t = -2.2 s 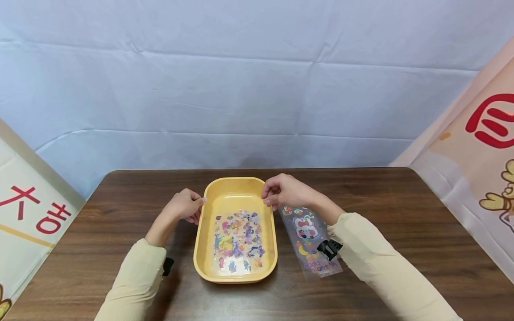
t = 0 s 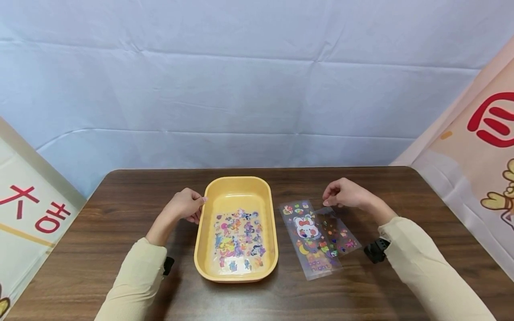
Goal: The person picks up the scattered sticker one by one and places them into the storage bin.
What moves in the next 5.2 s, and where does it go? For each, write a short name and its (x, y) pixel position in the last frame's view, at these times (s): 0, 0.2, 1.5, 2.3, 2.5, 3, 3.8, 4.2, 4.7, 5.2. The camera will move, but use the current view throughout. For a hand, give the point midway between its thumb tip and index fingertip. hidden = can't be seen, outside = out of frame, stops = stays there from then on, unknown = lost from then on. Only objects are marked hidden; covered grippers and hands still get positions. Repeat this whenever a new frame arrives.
clear sticker sheet with small colorful stickers: (337, 232) (337, 232) (336, 231) (326, 230) (325, 230) (321, 229) (320, 230) (319, 229) stops
right hand: (330, 202) (332, 203) (333, 210) (335, 211) (336, 212) stops

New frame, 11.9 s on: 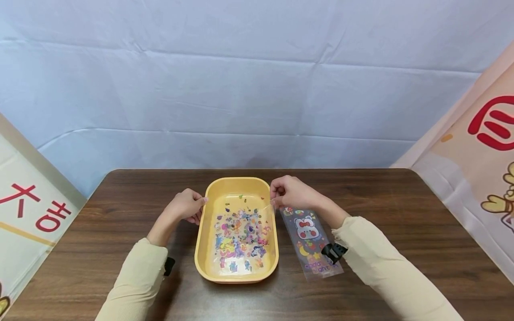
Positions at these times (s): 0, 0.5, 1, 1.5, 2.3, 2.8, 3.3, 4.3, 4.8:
clear sticker sheet with small colorful stickers: (250, 223) (246, 229) (242, 237) (238, 245) stops
right hand: (278, 202) (277, 208) (276, 211) (279, 208) (299, 201) (315, 206) (321, 215) (323, 217) (325, 214)

